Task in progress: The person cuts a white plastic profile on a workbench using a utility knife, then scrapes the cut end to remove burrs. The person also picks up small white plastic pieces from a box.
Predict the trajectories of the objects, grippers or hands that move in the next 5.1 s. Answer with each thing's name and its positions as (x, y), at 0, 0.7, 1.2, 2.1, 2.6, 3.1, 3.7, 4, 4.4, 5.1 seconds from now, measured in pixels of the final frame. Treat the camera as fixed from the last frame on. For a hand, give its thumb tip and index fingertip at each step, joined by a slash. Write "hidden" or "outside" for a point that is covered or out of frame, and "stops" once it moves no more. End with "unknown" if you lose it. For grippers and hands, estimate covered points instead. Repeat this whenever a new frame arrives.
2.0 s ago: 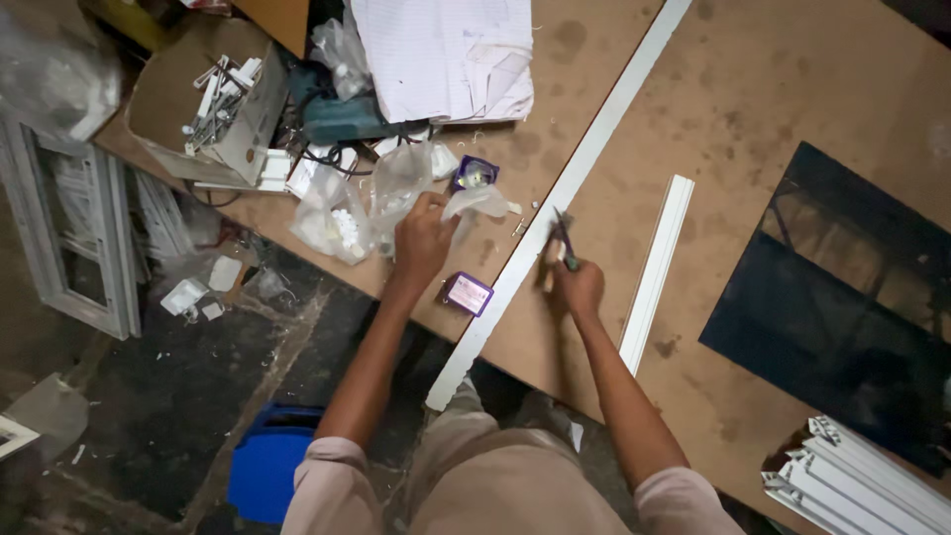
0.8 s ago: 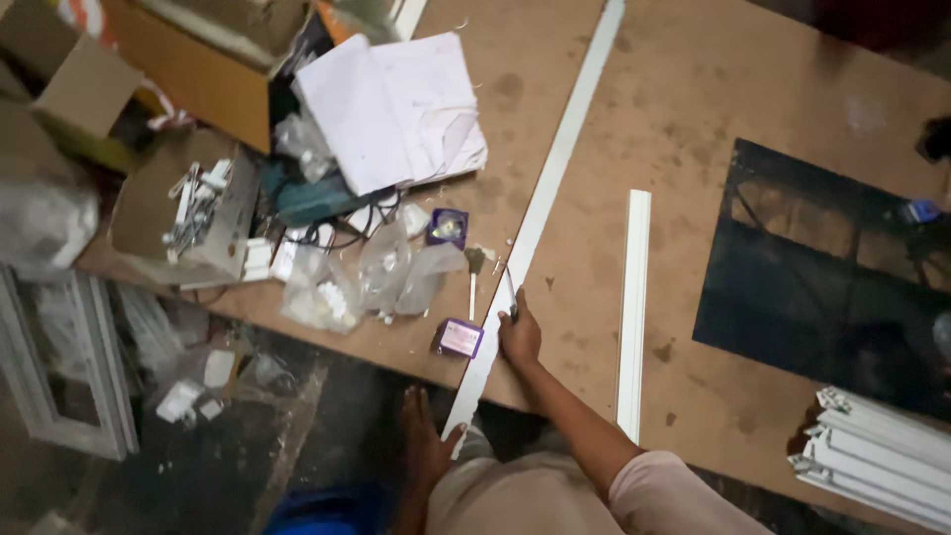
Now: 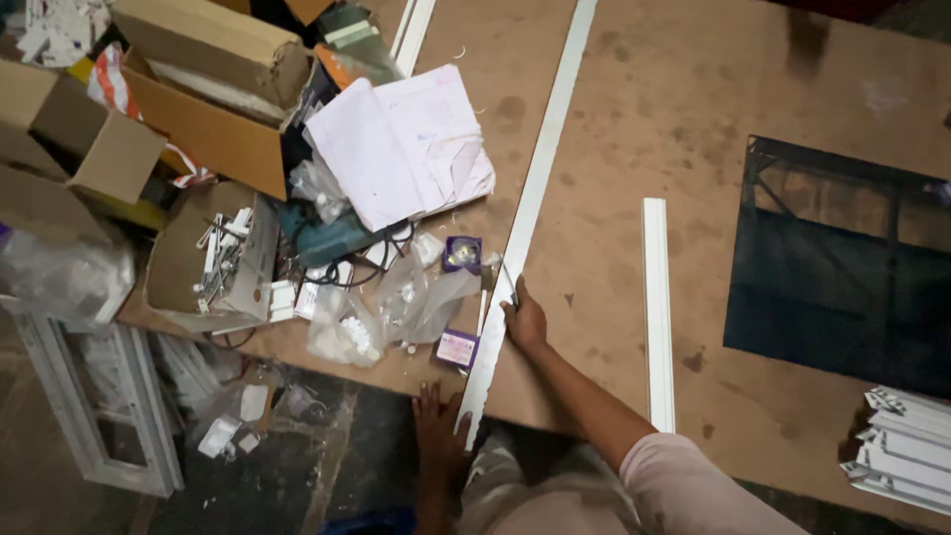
short white plastic profile: (658, 317) (658, 317) (658, 317) (658, 317) (638, 315) (643, 318) (572, 319) (485, 257) (448, 229) (462, 208)
knife with green handle: (511, 287) (501, 276) (496, 246) (462, 217) stops
small white plastic piece: hidden hidden hidden (585, 373) (685, 408) hidden hidden hidden (630, 431) (623, 434)
left hand: (468, 415)/(459, 392) (461, 399)/(450, 387) (458, 399)/(447, 394) (457, 376)/(444, 357) (463, 361)/(435, 345) (518, 364)/(503, 335) (578, 372)/(572, 373) (495, 319)/(476, 313) (456, 272)/(433, 283) (452, 284)/(431, 253)
right hand: (502, 304)/(522, 276) (496, 288)/(515, 260) (494, 266)/(506, 240) (575, 409)/(569, 384) (629, 413)/(664, 396) (618, 416)/(647, 408) (575, 429)/(576, 410) (616, 417)/(615, 406) (630, 398)/(624, 412) (628, 402)/(620, 415)

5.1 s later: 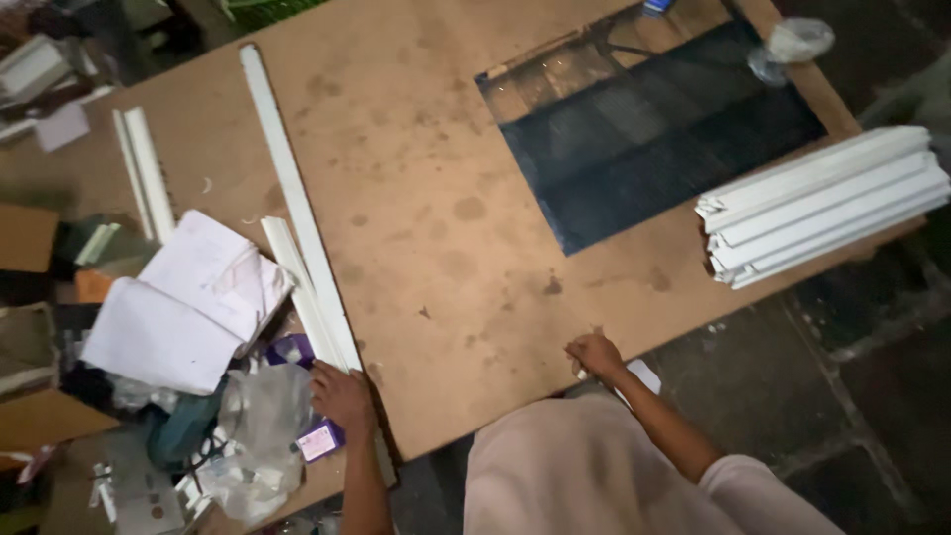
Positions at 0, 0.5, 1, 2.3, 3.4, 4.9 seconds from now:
short white plastic profile: (314, 309) (312, 327) (314, 343) (339, 361) (413, 342) (432, 330)
knife with green handle: (343, 308) (343, 308) (343, 308) (343, 308) (343, 308) (412, 318)
small white plastic piece: (581, 374) (580, 391) (577, 390) (604, 376) (610, 391) (590, 364)
left hand: (351, 370)/(313, 362) (360, 373)/(320, 363) (424, 394)/(376, 385) (455, 407)/(413, 406) (459, 426)/(445, 416) (421, 342)/(420, 338)
right hand: (565, 346)/(569, 361) (562, 357)/(568, 370) (561, 359)/(564, 375) (574, 349)/(585, 366) (579, 364)/(588, 380) (559, 339)/(568, 356)

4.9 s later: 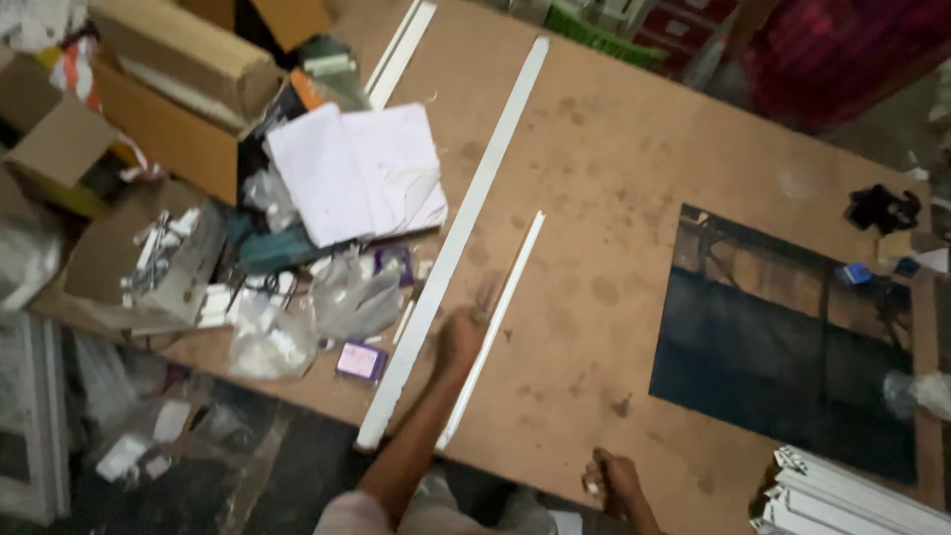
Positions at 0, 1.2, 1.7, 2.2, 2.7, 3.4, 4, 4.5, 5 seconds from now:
short white plastic profile: (493, 330) (513, 357) (524, 333) (541, 268) (444, 287) (404, 467) (410, 410) (416, 406) (425, 405)
knife with green handle: (484, 303) (544, 460) (572, 452) (576, 438) (629, 433) (613, 413) (533, 476) (499, 494) (477, 485)
small white plastic piece: (593, 487) (539, 503) (554, 505) hidden hidden hidden outside outside hidden
left hand: (478, 330)/(477, 325) (500, 427)/(510, 441) (527, 425)/(543, 411) (526, 442)/(558, 410) (512, 380)/(512, 347) (458, 487)/(439, 447) (462, 406)/(433, 400) (467, 407)/(441, 400) (480, 414)/(454, 402)
right hand: (587, 444)/(581, 463) (546, 471)/(532, 464) (568, 466)/(557, 457) (575, 431)/(555, 440) (589, 439)/(603, 437) (608, 398)/(596, 397) (540, 492)/(539, 456) (516, 513)/(513, 457) (486, 505)/(503, 477)

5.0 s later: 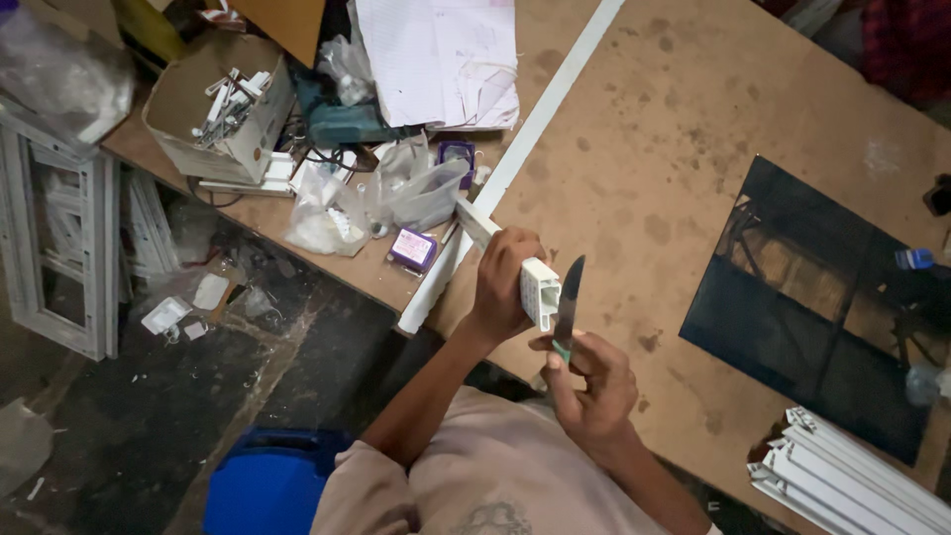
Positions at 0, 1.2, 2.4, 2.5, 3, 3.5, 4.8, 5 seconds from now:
knife with green handle: (565, 324) (563, 330) (566, 324) (566, 325) (568, 328) (563, 332) (597, 359) (615, 365)
right hand: (555, 357)/(579, 332) (534, 342)/(561, 299) (544, 348)/(578, 306) (546, 349)/(576, 308) (544, 354)/(581, 307) (539, 356)/(568, 318) (576, 376)/(563, 359) (611, 380)/(585, 370)

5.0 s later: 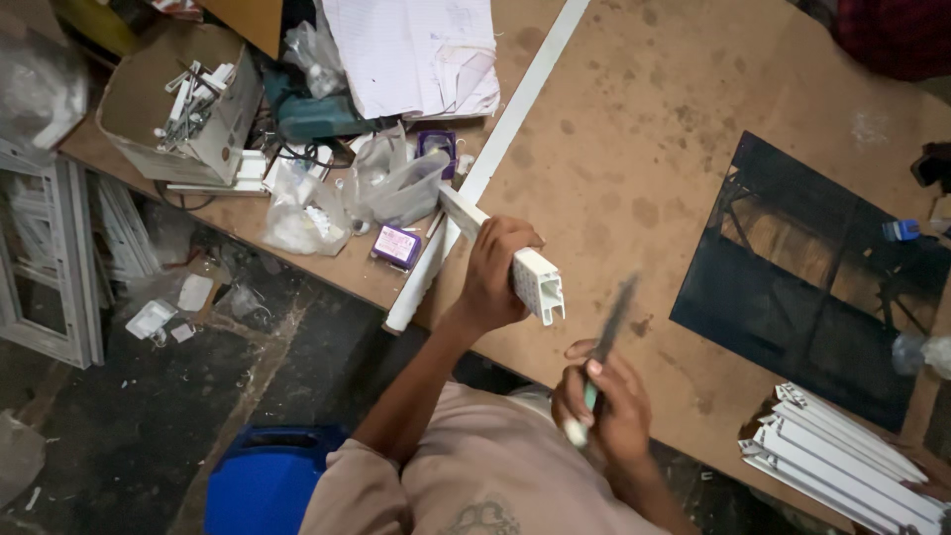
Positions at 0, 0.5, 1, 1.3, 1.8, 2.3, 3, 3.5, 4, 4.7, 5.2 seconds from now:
short white plastic profile: (501, 245) (500, 240) (501, 240) (502, 239) (501, 235) (503, 235) (499, 234) (489, 216) stops
knife with green handle: (603, 351) (608, 361) (576, 286) (575, 278) (574, 271) (577, 273) (564, 281) (553, 299) (583, 313) (558, 264) (558, 261)
small white plastic piece: (575, 432) (572, 447) (545, 356) (543, 354) (543, 345) (543, 343) hidden hidden (537, 362) (521, 332) (521, 332)
left hand: (555, 272)/(534, 242) (554, 252)/(527, 231) (558, 250)/(528, 232) (561, 252)/(529, 235) (559, 252)/(529, 231) (560, 251)/(531, 231) (558, 246)/(528, 226) (545, 224)/(518, 205) stops
right hand: (600, 366)/(573, 357) (612, 397)/(588, 369) (566, 332)/(619, 285) (563, 322)/(603, 274) (562, 314)/(583, 273) (562, 314)/(583, 275) (552, 311)/(581, 277) (545, 334)/(563, 297) (562, 346)/(605, 320) (545, 300)/(573, 266) (542, 300)/(574, 266)

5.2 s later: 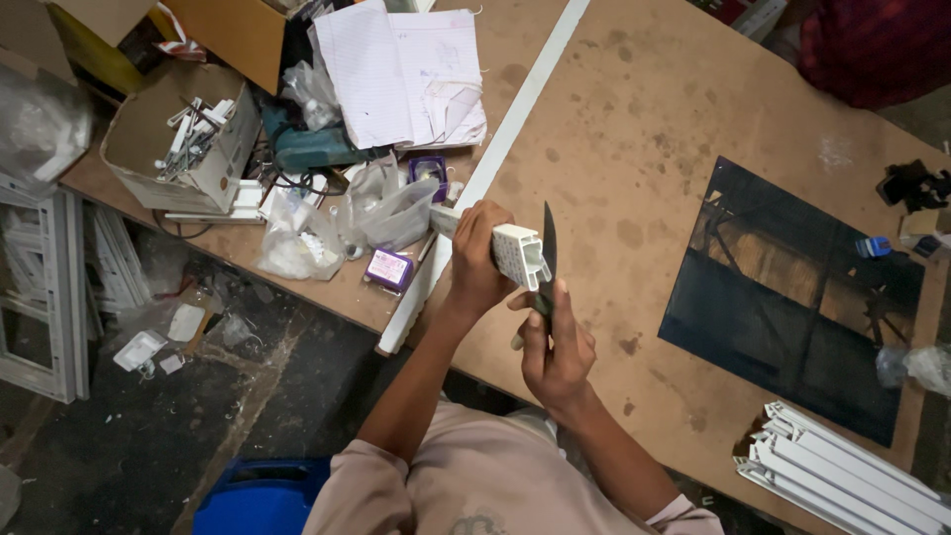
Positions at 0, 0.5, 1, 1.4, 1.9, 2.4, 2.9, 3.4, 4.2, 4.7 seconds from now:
small white plastic piece: (517, 342) (519, 341) (523, 350) (522, 359) (520, 357) (523, 357) (520, 359) (522, 361) hidden hidden

